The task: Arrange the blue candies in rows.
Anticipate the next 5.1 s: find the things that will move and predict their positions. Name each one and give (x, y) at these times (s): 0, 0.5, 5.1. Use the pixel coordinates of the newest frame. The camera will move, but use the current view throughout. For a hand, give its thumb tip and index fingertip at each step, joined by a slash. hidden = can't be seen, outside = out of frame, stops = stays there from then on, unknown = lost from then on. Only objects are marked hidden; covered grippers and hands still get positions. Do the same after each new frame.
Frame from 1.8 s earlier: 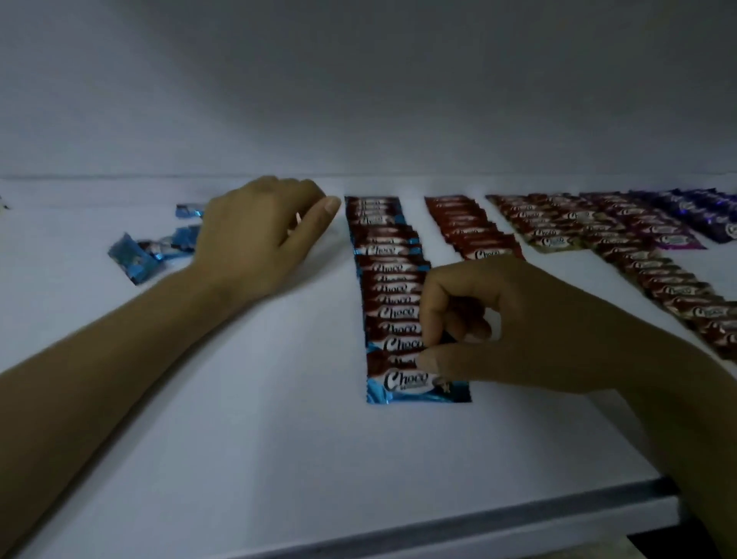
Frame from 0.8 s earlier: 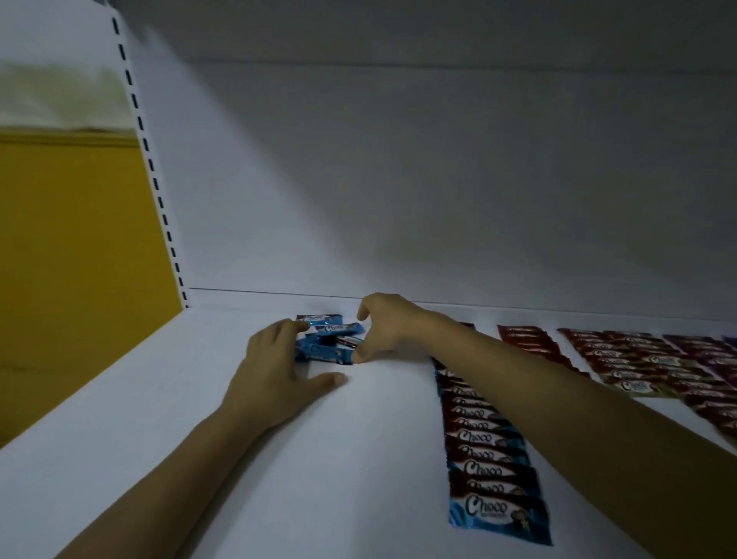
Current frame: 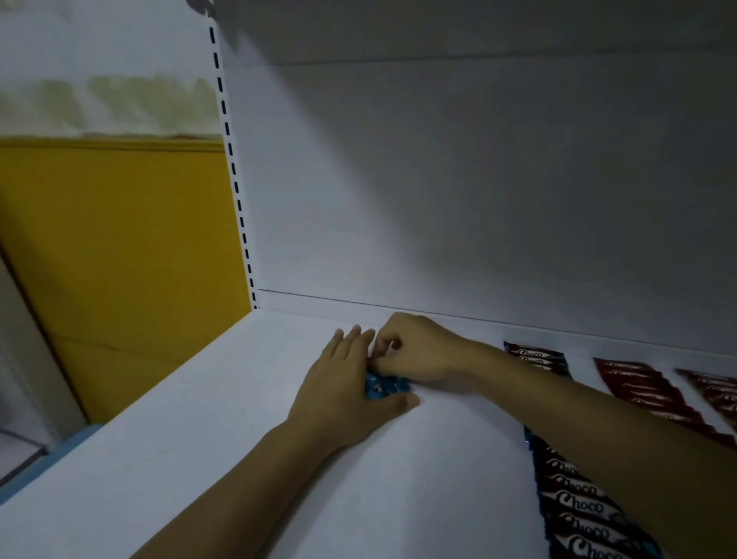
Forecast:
bunch of blue candies: (386, 384) (380, 380) outside
left hand: (418, 394)/(377, 316) (398, 381)/(379, 359) (516, 458)/(498, 428)
right hand: (366, 362)/(373, 366) (393, 348)/(381, 349) unknown

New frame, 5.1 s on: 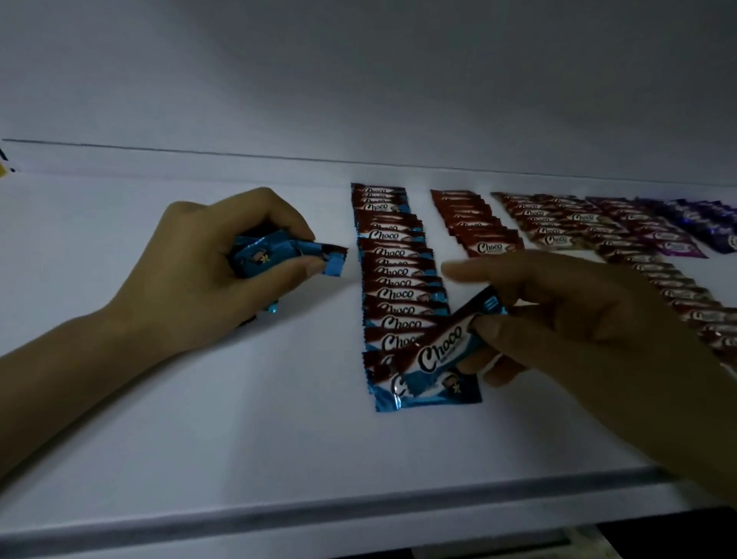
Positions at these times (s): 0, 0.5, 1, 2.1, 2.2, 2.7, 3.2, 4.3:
bunch of blue candies: (274, 256) (285, 274) (274, 246) (263, 257) (264, 257) (266, 170) (260, 179) (260, 176)
blue Choco candy: hidden hidden hidden (318, 227) (318, 231) (360, 158) (309, 159) (282, 159)
left hand: (332, 264)/(317, 242) (337, 276)/(328, 256) (319, 245)/(307, 237) (305, 256)/(321, 234) (304, 259)/(322, 235) (287, 160)/(291, 158) (283, 170)/(286, 174) (272, 142)/(283, 167)

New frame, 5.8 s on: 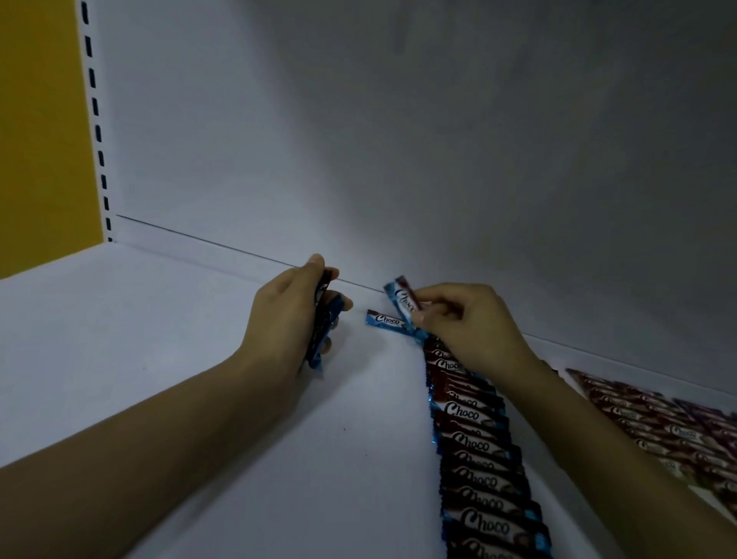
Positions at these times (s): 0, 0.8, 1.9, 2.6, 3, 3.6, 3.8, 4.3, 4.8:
bunch of blue candies: (325, 317) (333, 327) (364, 310) (319, 269) (337, 274) (326, 283) (330, 288) (321, 295) (337, 296)
blue Choco candy: (405, 303) (389, 329) hidden (388, 322) (388, 322) (388, 322) (388, 322) hidden hidden
blue Choco candy: hidden hidden hidden (384, 278) (380, 295) (389, 333) (390, 334) (388, 331) (400, 333)
blue Choco candy: hidden hidden hidden hidden hidden (340, 269) (355, 277) (361, 280) (390, 295)
left hand: (314, 254)/(339, 271) (332, 263)/(351, 280) (384, 296)/(397, 317) (341, 272)/(344, 286) (367, 266)/(374, 297) (343, 276)/(338, 302) (346, 279)/(342, 293) (349, 283)/(361, 299) (382, 296)/(384, 307)
right hand: (413, 313)/(404, 299) (400, 327)/(399, 321) (361, 321)/(375, 337) (393, 298)/(386, 285) (390, 299)/(385, 289) (400, 320)/(395, 324) (402, 317)/(399, 323) (388, 333)/(387, 321) (405, 265)/(394, 235)

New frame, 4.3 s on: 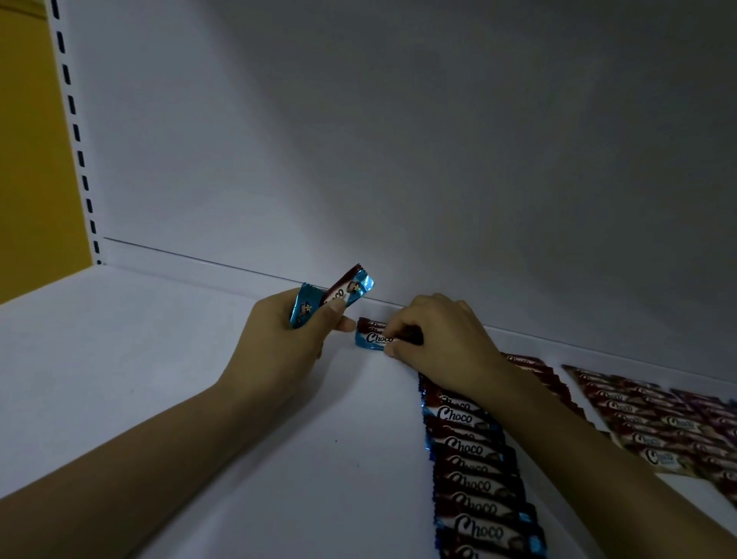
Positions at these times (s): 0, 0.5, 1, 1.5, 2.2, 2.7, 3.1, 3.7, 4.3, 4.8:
bunch of blue candies: (309, 305) (323, 306) (324, 314) (304, 295) (343, 301) (296, 317) (319, 317) hidden hidden hidden
blue Choco candy: (347, 289) (375, 303) (384, 336) (380, 346) stops
blue Choco candy: hidden hidden hidden hidden (349, 336) (386, 311) (380, 359) stops
blue Choco candy: hidden hidden hidden hidden hidden hidden hidden (329, 333) (361, 287) (394, 291)
left hand: (335, 292)/(348, 308) (368, 304)/(371, 314) (357, 315)/(355, 339) (317, 276)/(344, 293) (334, 270)/(376, 277) (298, 322)/(336, 289) (303, 317)/(347, 292) (337, 310)/(367, 271) (332, 281)/(349, 290) (351, 312)/(361, 323)
right hand: (380, 339)/(379, 327) (390, 272)/(378, 242) (379, 311)/(367, 317) (378, 337)/(373, 332) (343, 316)/(342, 323) (382, 310)/(387, 296) (377, 344)/(372, 341) (343, 316)/(341, 327) (379, 293)/(378, 280) (389, 296)/(388, 291)

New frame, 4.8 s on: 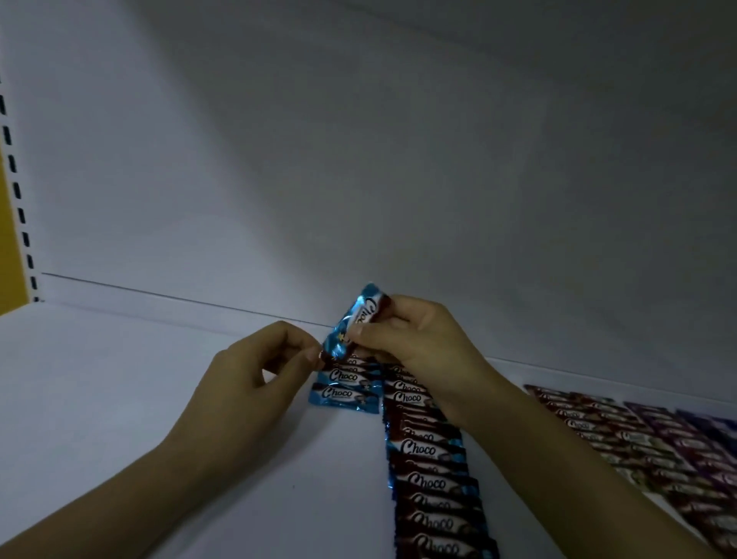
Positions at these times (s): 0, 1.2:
blue Choco candy: (354, 324) (345, 409)
left hand: (310, 347)/(321, 358) (329, 401)/(330, 377)
right hand: (348, 329)/(347, 324) (340, 399)/(342, 399)

